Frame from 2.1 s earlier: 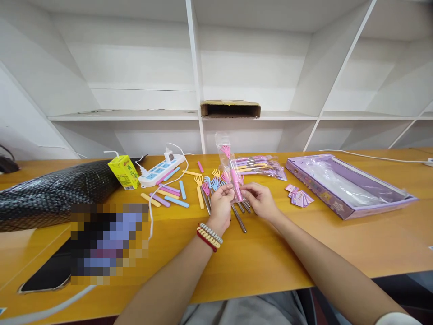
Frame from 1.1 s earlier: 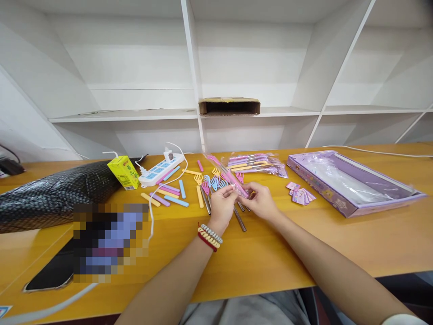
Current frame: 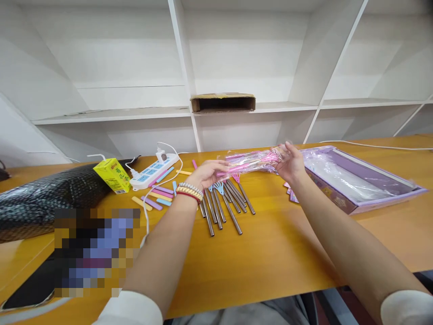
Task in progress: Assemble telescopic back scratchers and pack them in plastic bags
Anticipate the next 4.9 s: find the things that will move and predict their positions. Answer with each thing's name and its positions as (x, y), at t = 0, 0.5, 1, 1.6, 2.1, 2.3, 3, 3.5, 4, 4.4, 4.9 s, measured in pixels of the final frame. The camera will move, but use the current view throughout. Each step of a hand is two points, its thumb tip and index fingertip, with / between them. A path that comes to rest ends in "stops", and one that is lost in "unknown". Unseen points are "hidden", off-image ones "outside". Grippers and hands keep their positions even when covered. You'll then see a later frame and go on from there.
pink back scratcher in clear bag: (249, 162) (249, 153) (248, 154) (245, 158) stops
pink-claw telescopic back scratcher: (244, 193) (244, 193) (244, 193) (244, 193) (244, 193) (243, 194) (241, 204) (239, 197) (240, 197) (245, 189) (233, 200)
left hand: (229, 172)/(230, 166) (232, 154)/(226, 153) (231, 155)/(229, 155) (216, 174)/(217, 172) (224, 205)/(223, 193) (226, 207)/(224, 193) (231, 209)/(229, 196) (240, 221)/(239, 206) (237, 215)/(239, 211) (225, 197)/(228, 194) (221, 189)/(221, 191)
right hand: (285, 142)/(279, 147) (267, 151)/(273, 145) (272, 152)/(276, 144) (255, 178)/(253, 176) (245, 195)/(243, 195) (244, 196)/(241, 195) (242, 205)/(240, 204) (239, 200)/(238, 198) (241, 201)/(242, 199) (249, 194)/(250, 195) (234, 211)/(232, 198)

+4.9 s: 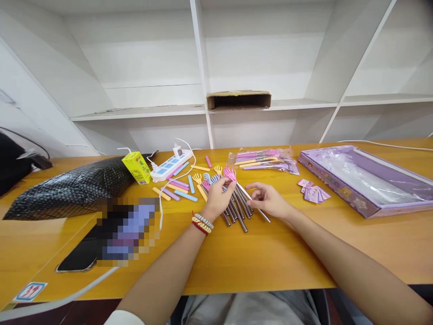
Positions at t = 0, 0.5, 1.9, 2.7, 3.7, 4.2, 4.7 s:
pink-claw telescopic back scratcher: (247, 194) (254, 204) (265, 182) (267, 186) (268, 183) (266, 183) (273, 181)
pink handle sleeve: (208, 162) (208, 162) (208, 162) (208, 162) hidden hidden (233, 175)
left hand: (236, 183)/(236, 185) (244, 187)/(243, 191) (248, 194)/(246, 194) (249, 199)/(249, 193) (213, 163)/(211, 164) unknown
right hand: (248, 204)/(246, 192) (247, 205)/(252, 211) (269, 174)/(280, 187) (256, 189)/(256, 196) (257, 182)/(258, 194) (254, 185)/(257, 197) (262, 179)/(264, 190)

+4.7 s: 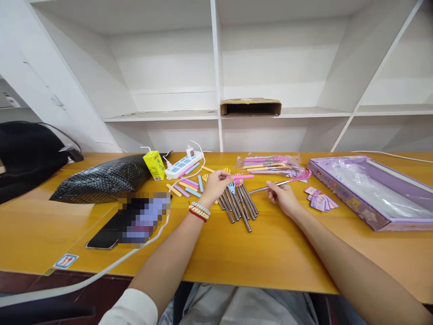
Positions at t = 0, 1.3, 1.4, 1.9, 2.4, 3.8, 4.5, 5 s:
pink-claw telescopic back scratcher: (279, 184) (285, 178) (285, 178) (281, 180) (267, 181) (262, 193) (253, 197) (252, 199)
pink handle sleeve: (240, 177) (248, 182) (248, 183) (245, 192) (234, 187) (243, 195) (234, 193) (236, 197)
left hand: (235, 177)/(231, 177) (240, 186)/(240, 184) (240, 186)/(241, 186) (247, 194)/(249, 198) (237, 190)/(238, 187) (247, 196)/(246, 198) (236, 199)/(236, 195) (240, 201)/(241, 203)
right hand: (268, 182)/(269, 193) (281, 173)/(277, 182) (281, 174)/(278, 183) (277, 179)/(276, 186) (310, 165)/(289, 172) (273, 193)/(271, 193) (264, 199)/(257, 202) (261, 202)/(258, 206)

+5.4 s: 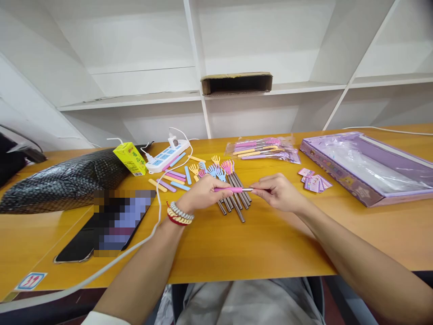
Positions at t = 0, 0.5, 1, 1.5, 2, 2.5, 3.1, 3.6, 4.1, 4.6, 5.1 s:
pink-claw telescopic back scratcher: (246, 190) (246, 189) (241, 183) (252, 157) (271, 157) (243, 159) (235, 178) (234, 181) (240, 164) (247, 155) (243, 157)
pink handle sleeve: (229, 190) (229, 190) (209, 188) (182, 171) (173, 166) (176, 168) (206, 181) (207, 186) (196, 170) (157, 161) (158, 165)
left hand: (234, 193)/(239, 191) (235, 192)/(234, 195) (241, 186)/(241, 183) (199, 171)/(205, 167) (189, 168)/(196, 164) (195, 169)/(202, 164) (234, 179)/(237, 176) (235, 182)/(235, 182) (215, 171)/(220, 169) (173, 164)/(179, 159) (177, 163)/(180, 162)
right hand: (254, 192)/(250, 195) (257, 193)/(251, 192) (248, 181)/(251, 178) (314, 145)/(317, 144) (375, 143)/(387, 143) unknown

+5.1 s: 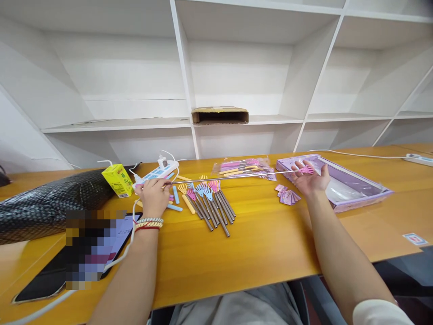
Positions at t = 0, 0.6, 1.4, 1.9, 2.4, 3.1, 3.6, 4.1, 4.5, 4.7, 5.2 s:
pink-claw telescopic back scratcher: (228, 177) (230, 179) (218, 195) (222, 181) (224, 178) (226, 176) (230, 175) (228, 181) (231, 188) (233, 189) (236, 194)
pink handle sleeve: (149, 186) (148, 191) (184, 208) (162, 193) (143, 191) (148, 184) (151, 180) (188, 185) (213, 191) (217, 193) (228, 207)
left hand: (168, 184)/(170, 183) (169, 185)/(169, 183) (212, 199)/(211, 196) (187, 189)/(186, 191) (166, 189)/(167, 190) (166, 183)/(153, 176) (144, 182)/(137, 176) (177, 182)/(183, 186) (213, 192)/(211, 202) (218, 197)/(217, 203) (237, 219)/(229, 223)
right hand: (326, 165)/(306, 162) (318, 165)/(308, 165) (242, 182)/(238, 189) (278, 164)/(274, 171) (312, 160)/(305, 162) (304, 167)/(301, 165) (329, 168)/(312, 166) (277, 171)/(270, 176) (250, 177)/(250, 186) (251, 178)/(251, 182) (237, 193)/(234, 195)

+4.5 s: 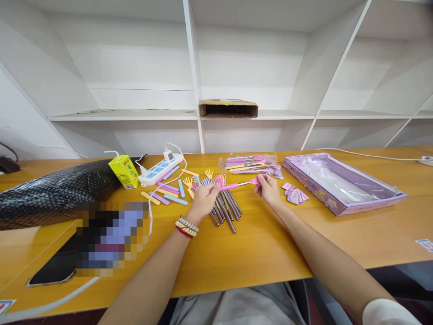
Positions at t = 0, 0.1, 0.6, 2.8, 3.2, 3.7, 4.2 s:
pink-claw telescopic back scratcher: (239, 184) (241, 185) (245, 191) (261, 198) stops
pink handle sleeve: (226, 188) (229, 190) (241, 204) (273, 211) stops
clear plastic bag: hidden hidden hidden hidden (222, 186) (206, 184) (212, 177)
left hand: (220, 187)/(217, 198) (225, 193)/(224, 199) (244, 216)/(235, 219) (226, 198)/(227, 189) (240, 206)/(242, 194) (228, 190)/(230, 200) (221, 184)/(220, 196)
right hand: (259, 174)/(257, 183) (259, 175)/(259, 179) (244, 189)/(241, 191) unknown

